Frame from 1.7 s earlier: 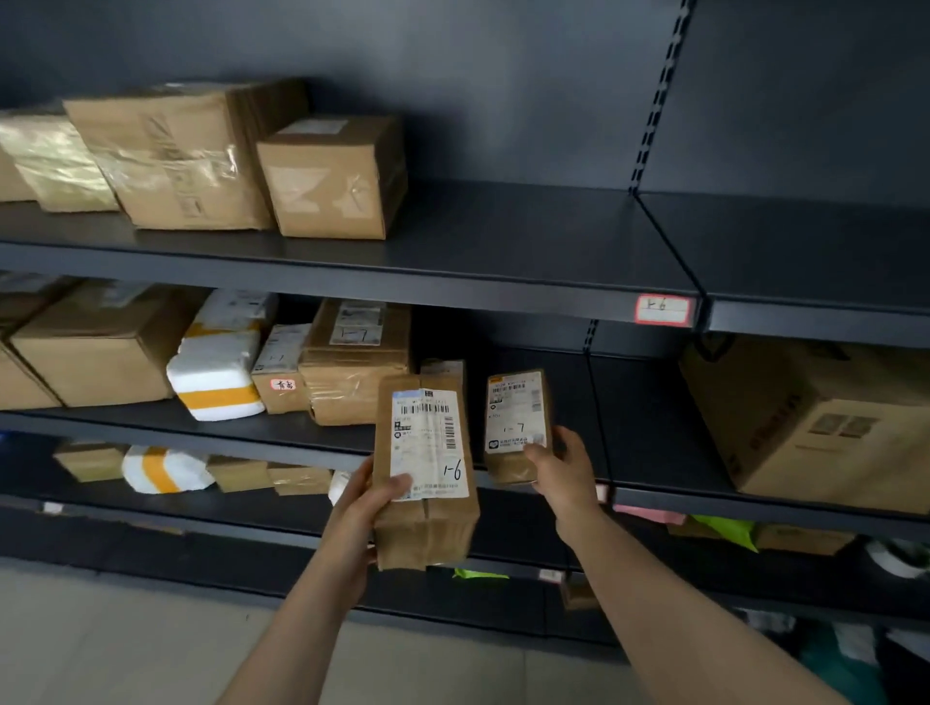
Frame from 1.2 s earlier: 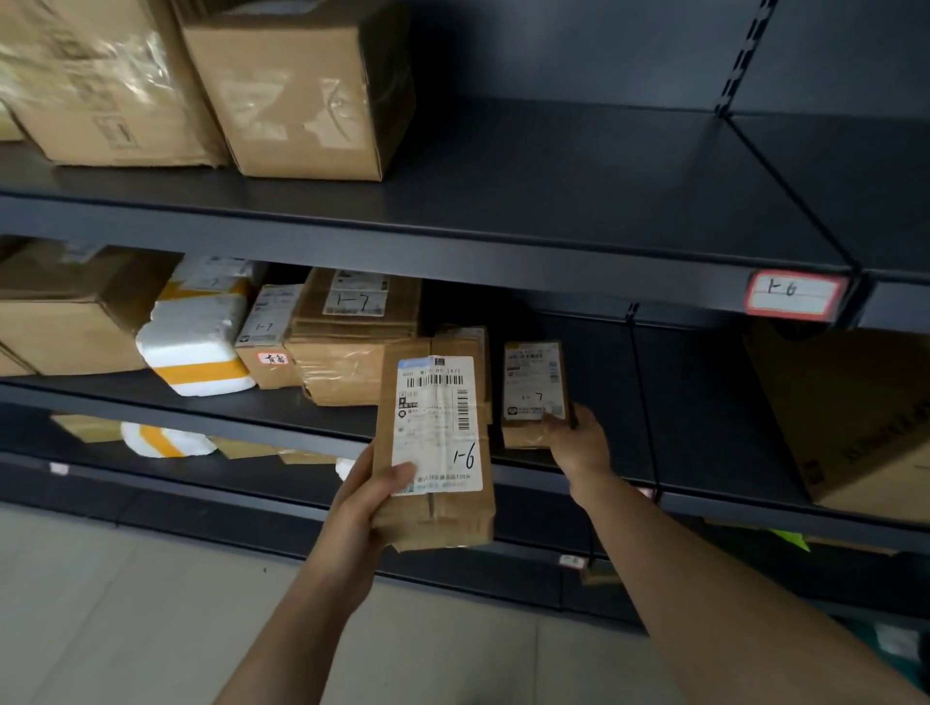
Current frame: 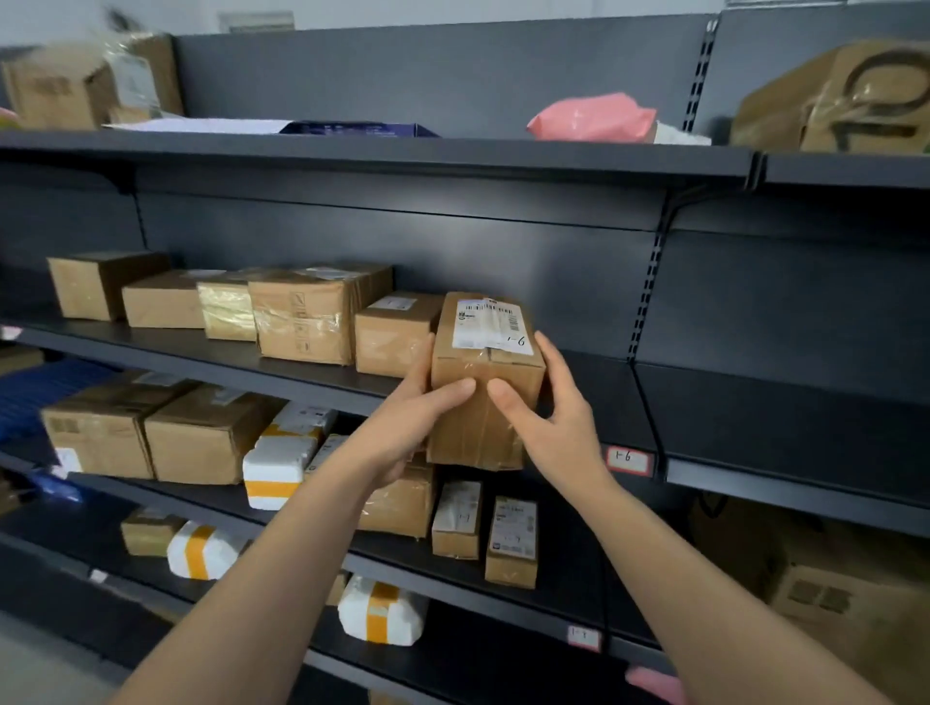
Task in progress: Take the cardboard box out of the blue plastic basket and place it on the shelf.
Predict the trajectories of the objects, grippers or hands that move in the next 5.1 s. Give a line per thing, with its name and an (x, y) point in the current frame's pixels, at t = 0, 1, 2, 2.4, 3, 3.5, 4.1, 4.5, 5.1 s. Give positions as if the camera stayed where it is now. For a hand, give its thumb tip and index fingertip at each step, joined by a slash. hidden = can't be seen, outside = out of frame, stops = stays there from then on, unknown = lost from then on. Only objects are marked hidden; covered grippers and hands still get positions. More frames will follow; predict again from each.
tall cardboard box with white and blue label marked 1-6: (484, 378) (468, 339) stops
left hand: (479, 379)/(460, 339) (439, 370)/(439, 310) outside unknown
right hand: (487, 382)/(530, 327) (487, 383)/(523, 344) unknown

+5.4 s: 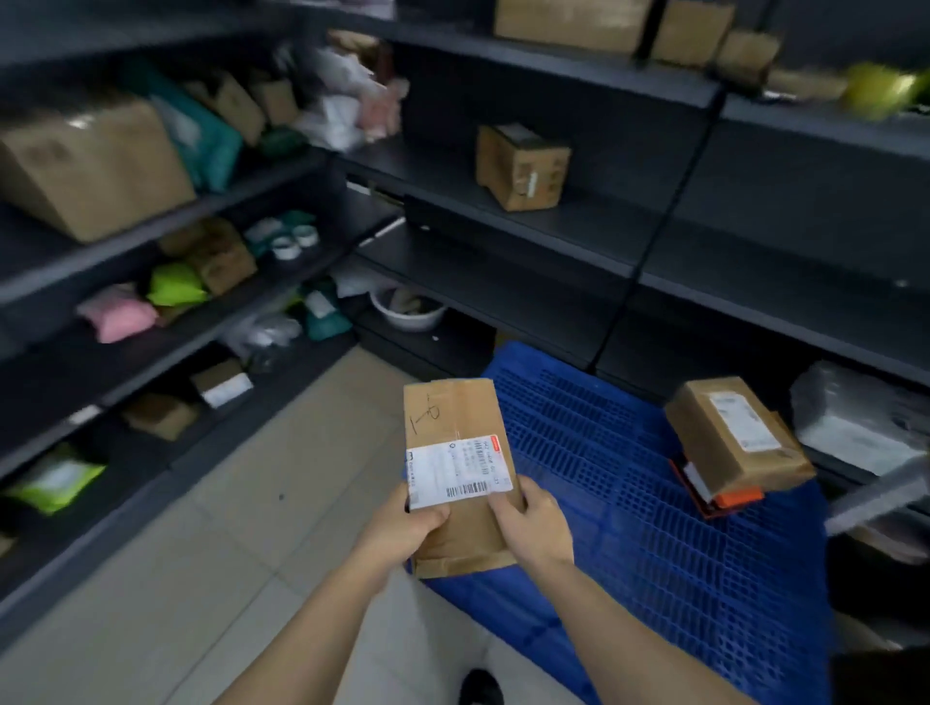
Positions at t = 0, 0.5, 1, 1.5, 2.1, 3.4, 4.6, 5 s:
wide cardboard box with crosswise white label with red corner: (459, 474) (200, 312) outside outside outside outside stops
left hand: (445, 504)/(437, 486) (188, 347)/(149, 322) outside outside outside outside (652, 389)/(660, 355) (727, 440)/(710, 411)
right hand: (488, 483)/(493, 480) (242, 323)/(258, 289) outside outside outside (29, 183)/(52, 136) (744, 441)/(779, 420) (792, 467)/(809, 448)

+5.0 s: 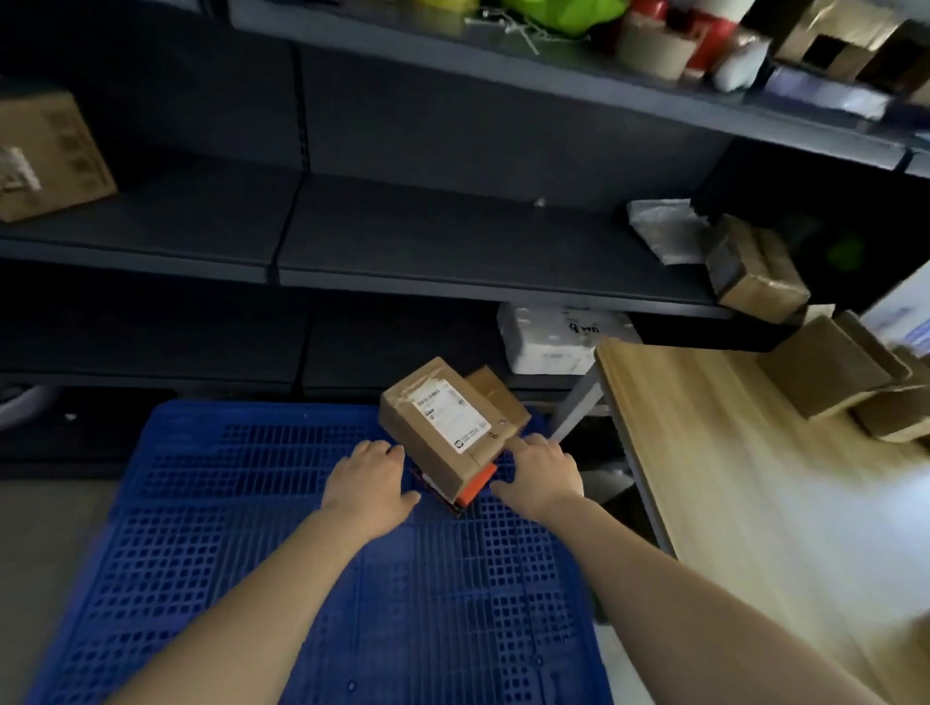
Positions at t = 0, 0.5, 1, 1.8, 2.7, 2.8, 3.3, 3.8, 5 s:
flat cardboard box with white label marked 1-8: (445, 424) (442, 421) (319, 448) hidden hidden hidden hidden hidden hidden
left hand: (424, 485)/(402, 444) (447, 447)/(420, 432) (313, 487)/(291, 464) unknown
right hand: (494, 480)/(505, 440) (497, 422)/(493, 422) (384, 457)/(386, 430) unknown

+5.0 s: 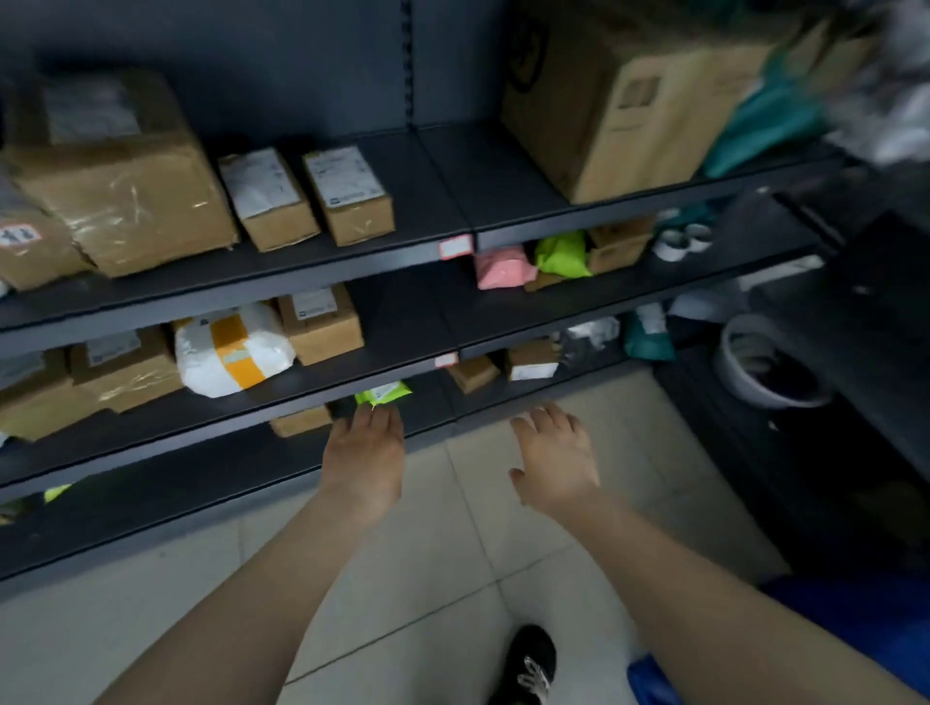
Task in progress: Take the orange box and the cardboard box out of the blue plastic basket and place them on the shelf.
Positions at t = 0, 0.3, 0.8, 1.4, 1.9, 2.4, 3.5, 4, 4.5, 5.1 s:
left hand: (388, 465)/(390, 404) (573, 542)/(598, 465) outside outside outside outside outside outside outside outside
right hand: (506, 462)/(514, 412) (751, 627)/(760, 560) outside outside outside outside outside outside outside outside

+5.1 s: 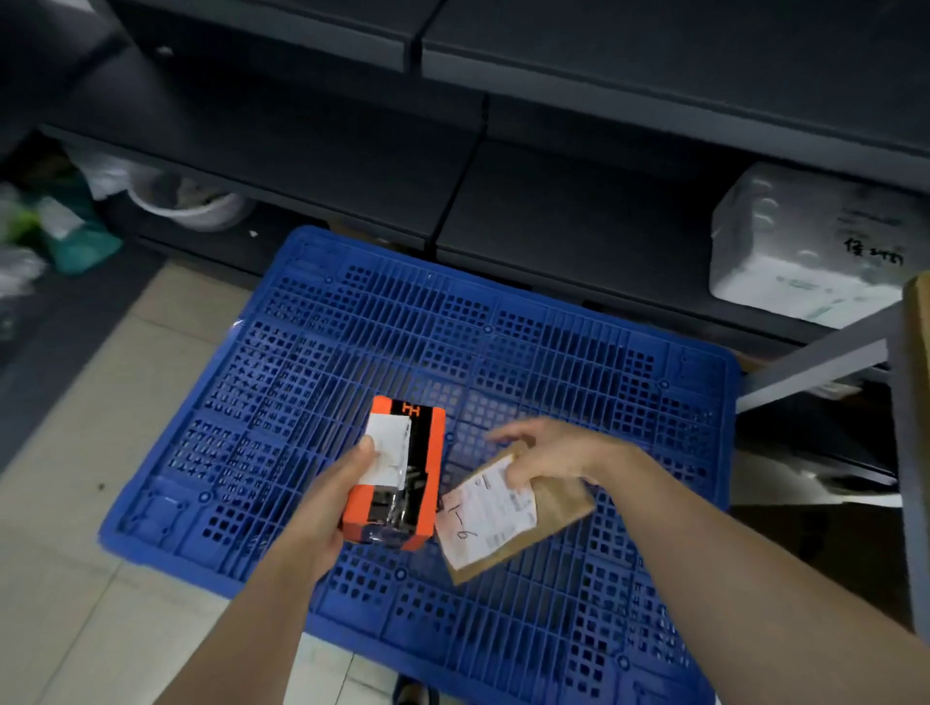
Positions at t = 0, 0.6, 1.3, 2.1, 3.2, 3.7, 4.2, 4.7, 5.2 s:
orange box: (395, 472) (403, 479) (409, 543) (413, 570) (323, 489) outside outside hidden hidden
small cardboard box with white and yellow label marked 1-6: (509, 510) (501, 512) (489, 494) (505, 453) (384, 443) outside hidden hidden hidden
left hand: (373, 443)/(399, 451) (436, 518)/(359, 439) (408, 516)/(379, 437) (434, 575)/(412, 540) (315, 519)/(305, 481) outside outside unknown
right hand: (506, 485)/(479, 440) (480, 446)/(497, 394) (486, 443)/(513, 413) (477, 447)/(563, 455) (401, 459)/(410, 405) outside/(14, 409) unknown

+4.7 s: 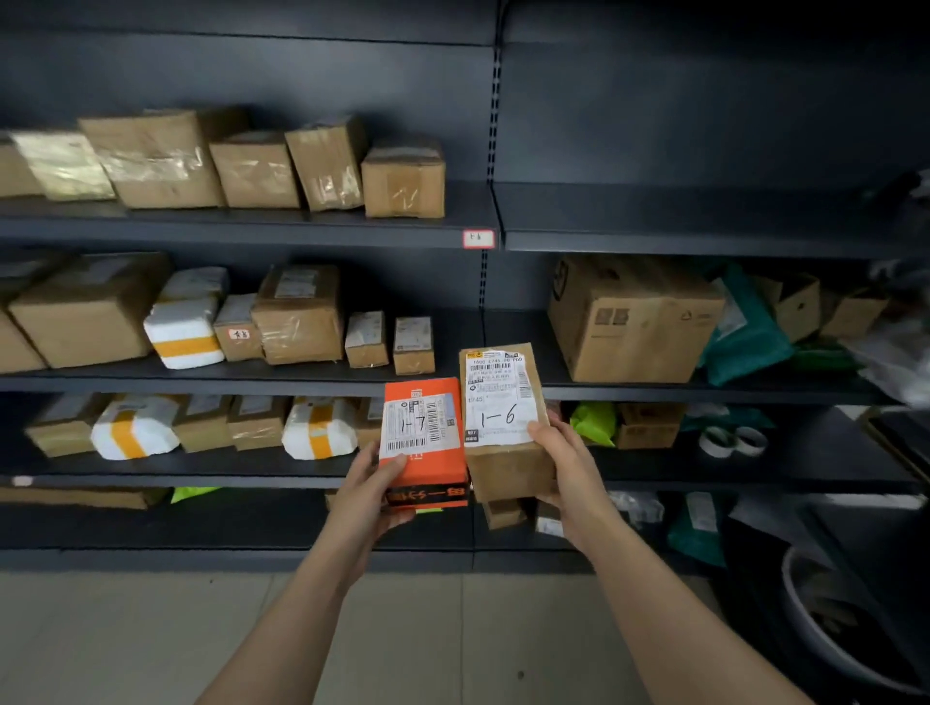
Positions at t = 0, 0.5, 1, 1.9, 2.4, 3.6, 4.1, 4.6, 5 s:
orange box: (424, 440) (461, 342) (451, 336) (439, 344) stops
small cardboard box with white and yellow label marked 1-6: (506, 422) (517, 334) (495, 329) (486, 331) (486, 269) (468, 172) (463, 177) (463, 177) hidden
left hand: (405, 457)/(397, 432) (450, 343)/(442, 335) (452, 339)/(432, 327) (487, 353)/(469, 314) (483, 290)/(453, 260) (447, 201)/(435, 157) (377, 305)/(362, 267) (169, 497)/(160, 455) (23, 551)/(24, 514)
right hand: (528, 425)/(534, 417) (531, 323)/(538, 328) (503, 318)/(513, 322) (503, 328)/(505, 327) (498, 303)/(513, 261) (473, 195)/(506, 142) (441, 297)/(443, 258) (299, 447)/(297, 410) (167, 495)/(177, 456)

